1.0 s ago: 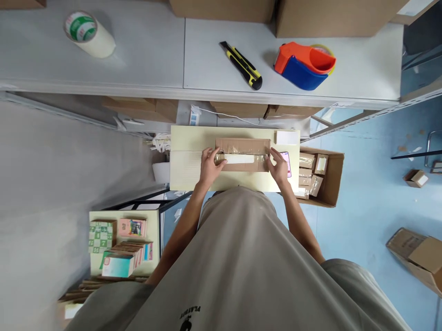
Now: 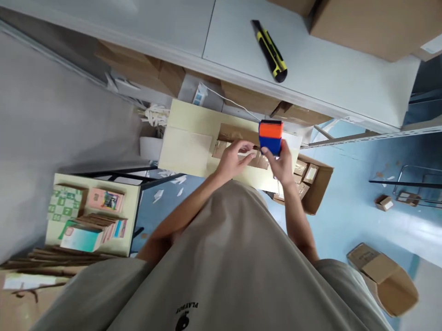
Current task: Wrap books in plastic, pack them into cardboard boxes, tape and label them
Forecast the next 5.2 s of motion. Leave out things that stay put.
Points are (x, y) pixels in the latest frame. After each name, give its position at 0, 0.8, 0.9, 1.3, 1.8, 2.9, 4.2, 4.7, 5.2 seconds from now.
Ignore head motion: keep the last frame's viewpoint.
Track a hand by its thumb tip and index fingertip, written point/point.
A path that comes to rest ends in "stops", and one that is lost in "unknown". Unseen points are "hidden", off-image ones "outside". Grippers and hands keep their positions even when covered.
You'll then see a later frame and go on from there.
taped brown cardboard box: (240, 143) (240, 143) (240, 143) (240, 143) (240, 143) (238, 149) (242, 149) (247, 150) (247, 149)
orange and blue tape dispenser: (270, 137) (228, 159) (226, 161) (223, 164) (242, 155) (234, 138) (254, 149) (249, 150) (254, 150)
left hand: (256, 153)/(253, 147) (201, 140)/(210, 142) (201, 142)/(208, 144) (205, 147)/(206, 151) (207, 136)/(206, 142) (225, 143)/(225, 139) (228, 152)/(228, 141) (222, 135)/(221, 144) (220, 135)/(219, 144)
right hand: (263, 145)/(270, 139) (214, 168)/(231, 164) (212, 170)/(228, 163) (206, 165)/(226, 169) (217, 156)/(246, 165) (213, 139)/(235, 139) (240, 152)/(258, 148) (236, 152)/(245, 143) (240, 130)/(257, 146)

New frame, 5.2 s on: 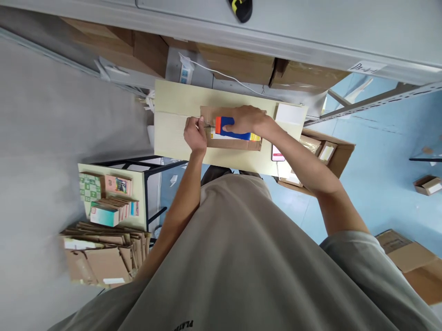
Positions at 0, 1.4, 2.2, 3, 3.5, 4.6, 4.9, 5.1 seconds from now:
taped brown cardboard box: (232, 129) (229, 129) (226, 130) (231, 128) (228, 130) (226, 131) (222, 130) (220, 128)
orange and blue tape dispenser: (233, 129) (275, 138) outside (323, 13) stops
left hand: (200, 115)/(200, 125) (197, 116)/(199, 122) (326, 21)/outside (217, 129)/(207, 128) (207, 125)/(204, 135) (193, 145)/(201, 141) (189, 130)/(192, 122) (229, 128)/(231, 121)
right hand: (205, 104)/(236, 123) (271, 142)/(276, 141) outside (251, 129)/(262, 126) (261, 127)/(258, 132) (247, 156)/(247, 155) (273, 142)/(274, 138) (289, 132)/(289, 129)

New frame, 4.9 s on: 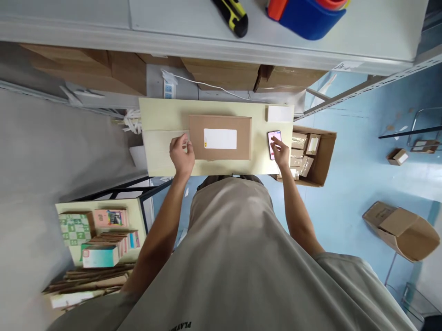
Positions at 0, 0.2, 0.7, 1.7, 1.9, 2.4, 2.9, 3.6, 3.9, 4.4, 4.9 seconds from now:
white label with yellow mark: (280, 113) (280, 113) (280, 113) (280, 111) (281, 111) (304, 101) (304, 109) (320, 119) (309, 128) (288, 139) (235, 157)
left hand: (188, 143)/(189, 135) (229, 135)/(230, 128) (265, 121)/(264, 118) (264, 118)/(263, 116) (263, 117)/(265, 116) (299, 116)/(300, 114) (293, 123)/(292, 109) (290, 126)/(288, 112) (287, 141)/(283, 146) (274, 157)/(267, 160) (239, 166)/(232, 168)
right hand: (271, 141)/(270, 137) (283, 130)/(282, 126) (287, 116)/(284, 118) (287, 116)/(284, 118) (287, 116)/(283, 117) (297, 104)/(295, 106) (308, 106)/(302, 111) (324, 118)/(315, 129) (313, 125)/(309, 140) (295, 125)/(292, 140) (248, 144)/(250, 142)

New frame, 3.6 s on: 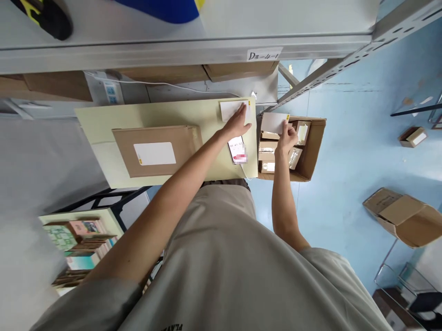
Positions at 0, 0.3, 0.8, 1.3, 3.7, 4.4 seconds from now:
white label with yellow mark: (275, 122) (237, 148) (184, 179) (106, 214) outside (27, 206)
left hand: (252, 126)/(251, 107) (225, 158)/(226, 162) (193, 188)/(192, 188) (133, 212)/(144, 205) unknown
right hand: (287, 117)/(279, 129) (259, 134)/(261, 150) (220, 145)/(229, 158) (160, 174)/(174, 166) (37, 211)/(64, 207) (97, 198)/(104, 194)

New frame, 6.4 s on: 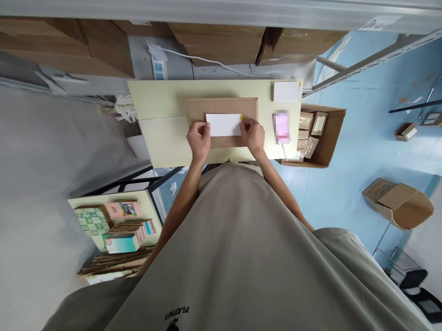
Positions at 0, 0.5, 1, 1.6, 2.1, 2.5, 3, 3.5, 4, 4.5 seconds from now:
left hand: (207, 122)/(207, 126) (208, 122)/(207, 127) (207, 123)/(208, 127) (209, 123)/(209, 127) (210, 124)/(210, 129) (210, 129)/(210, 131) (210, 134)/(209, 128) (184, 142)/(187, 142) (192, 145)/(192, 149) (190, 142)/(192, 141)
right hand: (241, 123)/(241, 128) (242, 123)/(241, 127) (235, 121)/(235, 122) (223, 119)/(222, 121) (216, 121)/(216, 123) (209, 115)/(217, 117) (207, 120)/(215, 125) (262, 134)/(261, 134) (251, 149)/(253, 142) (252, 148)/(254, 142)

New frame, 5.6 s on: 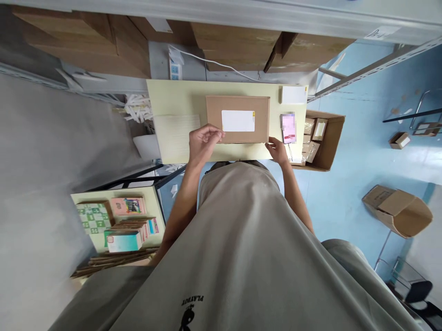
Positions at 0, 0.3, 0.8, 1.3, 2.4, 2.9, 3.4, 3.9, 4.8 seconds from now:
taped brown cardboard box: (238, 120) (238, 120) (238, 120) (238, 120) (238, 120) (238, 120) (239, 121) (245, 152) (362, 163)
left hand: (221, 130)/(221, 137) (224, 133)/(222, 137) (238, 134)/(238, 137) (235, 132)/(238, 133) (235, 119)/(236, 122) (209, 126)/(207, 132) (215, 143)/(214, 134) (221, 143)/(217, 140) (345, 171)/(339, 163)
right hand: (265, 143)/(263, 139) (268, 142)/(265, 135) (240, 132)/(237, 131) (232, 129)/(234, 130) (240, 124)/(238, 117) (262, 119)/(261, 128) unknown

